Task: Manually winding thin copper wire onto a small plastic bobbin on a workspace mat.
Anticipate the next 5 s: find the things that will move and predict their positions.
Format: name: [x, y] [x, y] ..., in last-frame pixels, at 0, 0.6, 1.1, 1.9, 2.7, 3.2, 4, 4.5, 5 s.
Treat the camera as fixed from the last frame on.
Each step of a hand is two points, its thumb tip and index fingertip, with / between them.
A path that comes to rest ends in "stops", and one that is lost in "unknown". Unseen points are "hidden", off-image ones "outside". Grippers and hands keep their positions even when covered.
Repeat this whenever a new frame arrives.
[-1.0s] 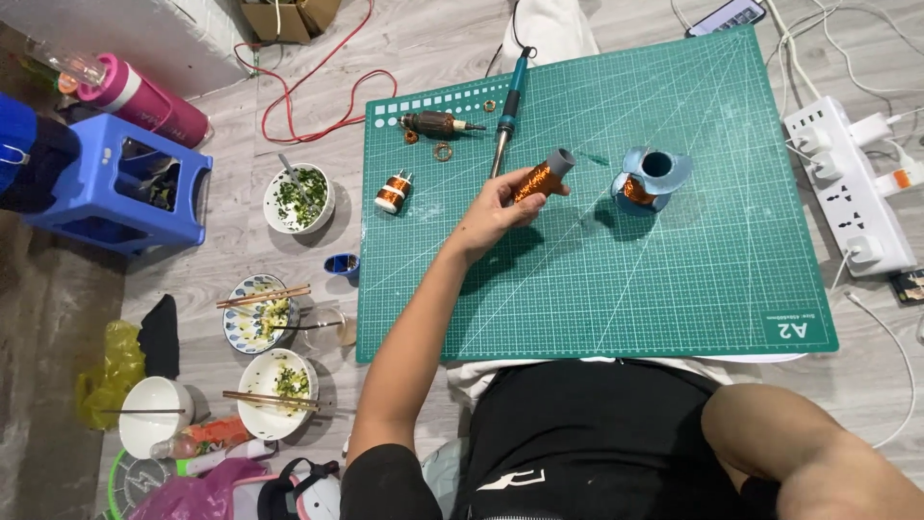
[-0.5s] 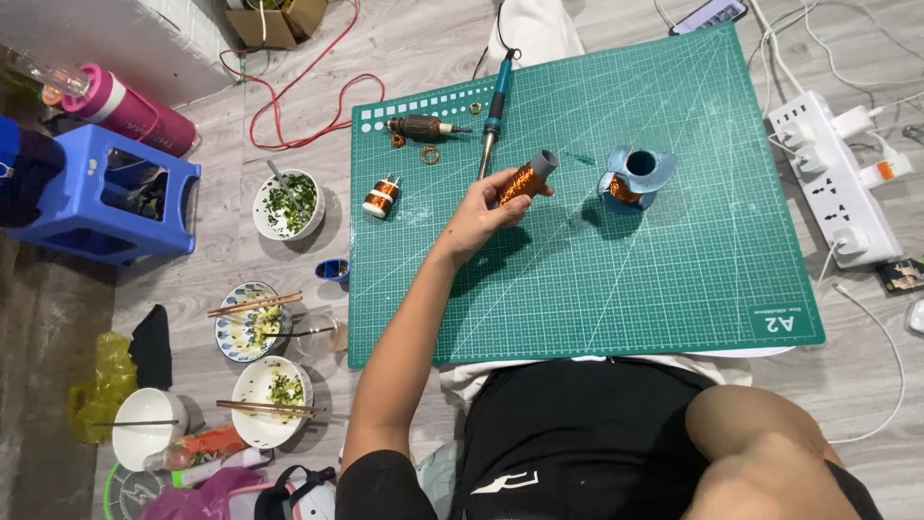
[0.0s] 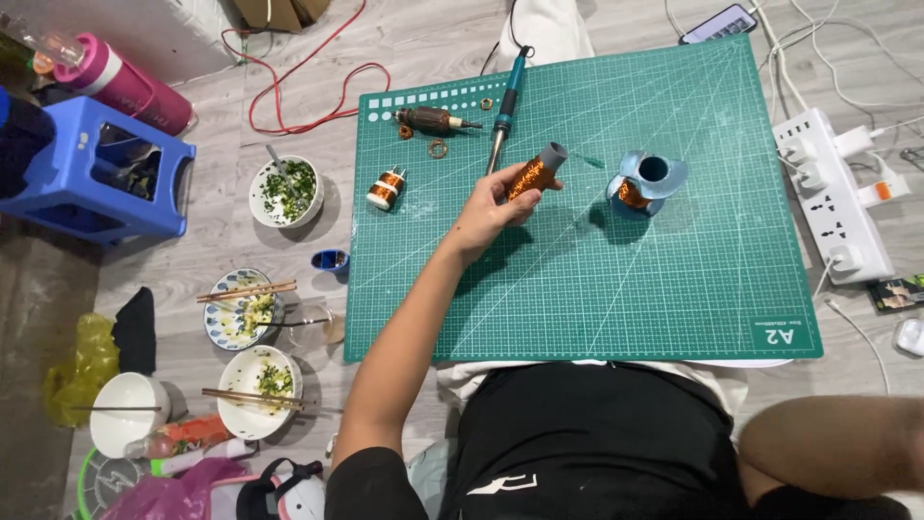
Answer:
grey tube bobbin wound with copper wire: [536, 172] [486, 147] [315, 125] [542, 158] [554, 154] [542, 189] [535, 154] [558, 195] [545, 180]
blue flanged spool of copper wire: [641, 186] [629, 178] [653, 153] [661, 145] stops
left hand: [544, 191]/[552, 165] [499, 166]/[511, 147] [331, 123]/[337, 115] [552, 176]/[537, 125] [572, 165]/[546, 143] [547, 203]/[536, 173] [535, 168]/[529, 161] [542, 184]/[543, 172] [552, 190]/[536, 181]
right hand: [875, 318]/[873, 295] [619, 165]/[652, 174] [635, 131]/[679, 147] [552, 177]/[561, 194] [571, 163]/[575, 141] [563, 204]/[553, 167] [550, 185]/[563, 165] [566, 190]/[577, 200] [564, 184]/[573, 187]

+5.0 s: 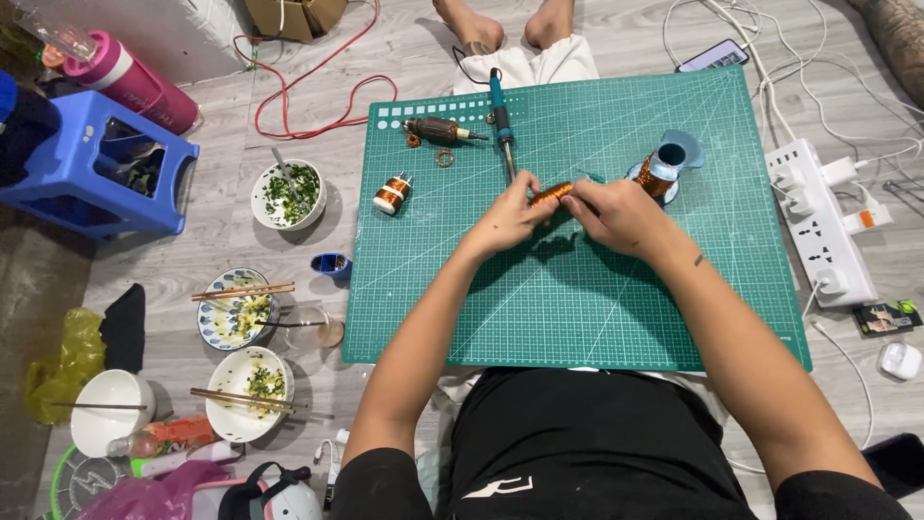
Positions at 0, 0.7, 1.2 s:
grey tube bobbin wound with copper wire: [552, 195] [574, 235] [560, 178]
left hand: [557, 205]/[542, 195] [565, 223]/[555, 211] [559, 200]/[561, 174]

